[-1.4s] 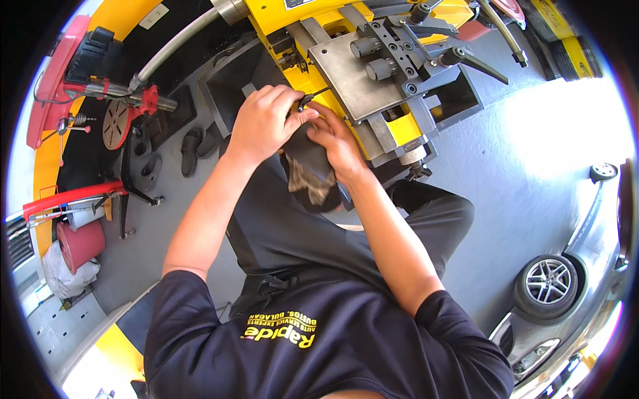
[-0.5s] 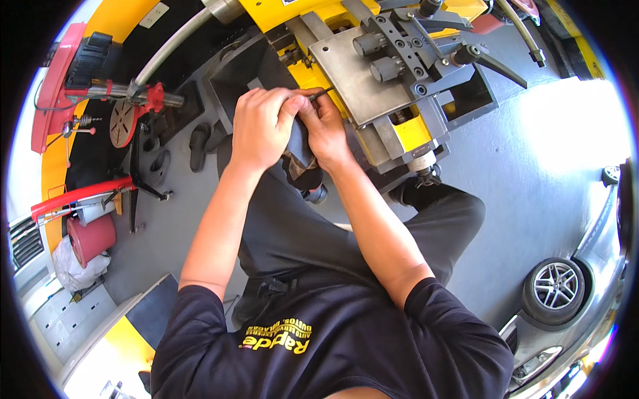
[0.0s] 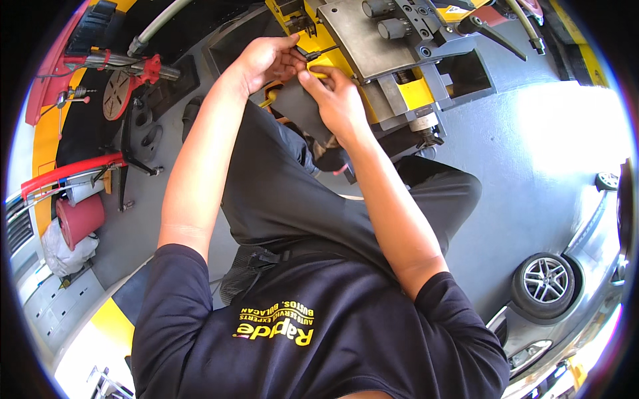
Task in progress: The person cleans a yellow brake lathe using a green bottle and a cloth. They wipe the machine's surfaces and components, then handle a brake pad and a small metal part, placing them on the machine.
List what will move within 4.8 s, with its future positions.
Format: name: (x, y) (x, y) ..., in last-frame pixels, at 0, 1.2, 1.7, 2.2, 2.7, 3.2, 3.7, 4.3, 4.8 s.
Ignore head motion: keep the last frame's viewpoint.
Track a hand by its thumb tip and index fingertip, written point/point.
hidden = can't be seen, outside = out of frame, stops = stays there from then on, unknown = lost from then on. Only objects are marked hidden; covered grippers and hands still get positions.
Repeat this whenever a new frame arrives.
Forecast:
dark sandpaper sheet with dirty rag: (307, 118) (375, 169) (405, 173) (446, 180) (448, 182) (449, 182) (449, 179) (450, 176) (343, 159)
left hand: (299, 35)/(301, 57) (304, 47)/(307, 71) (321, 60)/(299, 56) (296, 50)/(303, 70) (286, 41)/(305, 60) (297, 49)/(317, 61) (288, 33)/(303, 41) (300, 85)/(310, 90) (337, 154)/(351, 131)
right hand: (301, 77)/(309, 77) (373, 133)/(366, 121) (412, 133)/(403, 123) (470, 145)/(461, 134) (474, 150)/(464, 138) (476, 147)/(465, 135) unknown

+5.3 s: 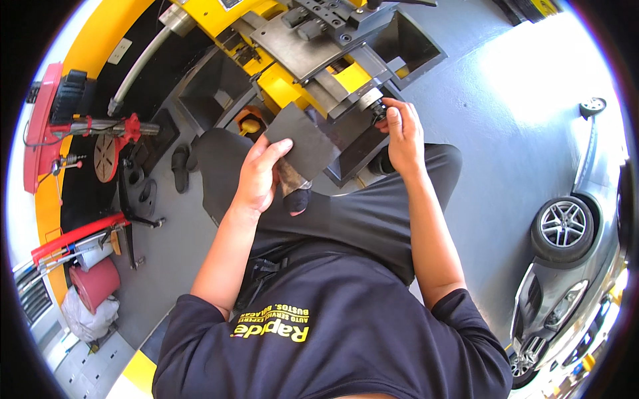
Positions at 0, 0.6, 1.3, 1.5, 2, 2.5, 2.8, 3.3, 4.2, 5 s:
dark sandpaper sheet with dirty rag: (300, 150) (321, 155) (325, 157) (327, 157) (325, 157) (330, 149) (329, 153) (324, 152) (321, 151) (332, 150)
left hand: (286, 140)/(293, 124) (310, 144)/(316, 126) (315, 149)/(320, 128) (318, 147)/(324, 129) (318, 148)/(324, 130) (323, 138)/(328, 121) (323, 144)/(328, 125) (319, 143)/(325, 125) (314, 145)/(320, 126) (325, 139)/(332, 121)
right hand: (387, 107)/(386, 100) (390, 99)/(370, 118) (384, 104)/(390, 118) (389, 102)/(370, 123) (385, 108)/(384, 122) (382, 105)/(373, 128) (392, 105)/(365, 127) (391, 103)/(376, 132) (383, 106)/(370, 121) (383, 104)/(366, 127)

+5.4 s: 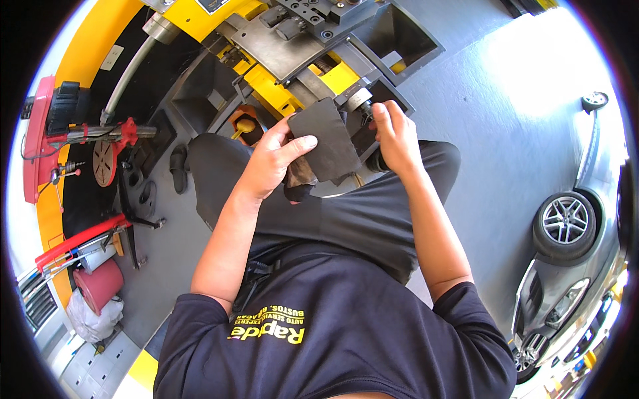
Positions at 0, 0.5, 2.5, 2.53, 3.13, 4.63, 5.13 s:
dark sandpaper sheet with dirty rag: (321, 148) (323, 149) (328, 153) (327, 154) (321, 149) (328, 143) (318, 115)
left hand: (313, 138)/(318, 118) (313, 142)/(317, 120) (317, 145)/(322, 122) (316, 145)/(321, 123) (311, 141)/(316, 122) (318, 133)/(324, 115) (304, 104)/(307, 86)
right hand: (379, 100)/(376, 114) (378, 102)/(362, 126) (383, 105)/(368, 132) (375, 109)/(370, 132) (379, 102)/(363, 132) (354, 119)/(379, 110) (353, 121)/(378, 112)

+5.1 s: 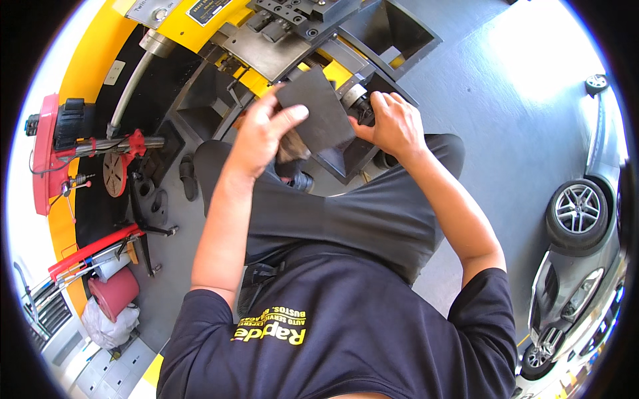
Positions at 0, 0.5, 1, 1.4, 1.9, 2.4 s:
dark sandpaper sheet with dirty rag: (313, 116) (297, 13) (296, 12) (278, 21) stops
left hand: (298, 105)/(302, 87) (283, 5)/outside (292, 10)/outside (331, 78)/(334, 59) (353, 127)/(352, 113) (352, 104)/(367, 113)
right hand: (352, 120)/(377, 109) (358, 123)/(373, 102) (353, 112)/(371, 108) (374, 96)/(361, 118) (358, 105)/(369, 104) (375, 96)/(370, 110)

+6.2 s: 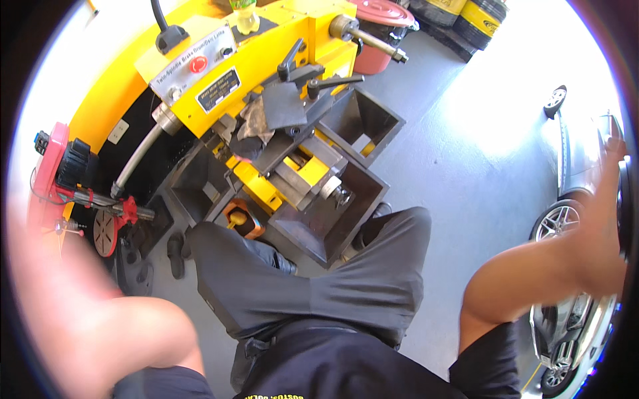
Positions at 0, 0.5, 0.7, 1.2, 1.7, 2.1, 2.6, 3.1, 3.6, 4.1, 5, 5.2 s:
right hand: (507, 126)/(485, 136) (339, 199)/(345, 202) (352, 189)/(344, 208) (345, 204)/(357, 201) (354, 195)/(347, 219) (345, 195)/(354, 203) (355, 193)/(356, 214) (343, 195)/(355, 202) (354, 194)/(345, 204) (343, 197)/(356, 202) (341, 195)/(361, 205) (350, 186)/(354, 205)

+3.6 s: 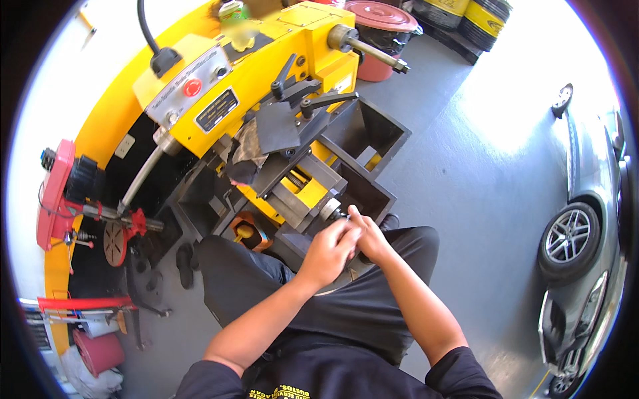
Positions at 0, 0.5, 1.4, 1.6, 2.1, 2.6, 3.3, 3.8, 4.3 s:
left hand: (359, 228)/(360, 234) (334, 225)/(347, 225) (340, 217)/(347, 234) (347, 212)/(345, 238) (338, 229)/(348, 227) (350, 222)/(356, 225) (355, 205)/(359, 218) (326, 225)/(338, 223) (332, 220)/(350, 217)
right hand: (353, 212)/(345, 222) (341, 217)/(355, 220) (339, 215)/(360, 224) (349, 205)/(354, 223) (345, 210)/(353, 218) (355, 205)/(349, 227) (360, 209)/(355, 221) (350, 208)/(345, 226) (357, 210)/(347, 231)

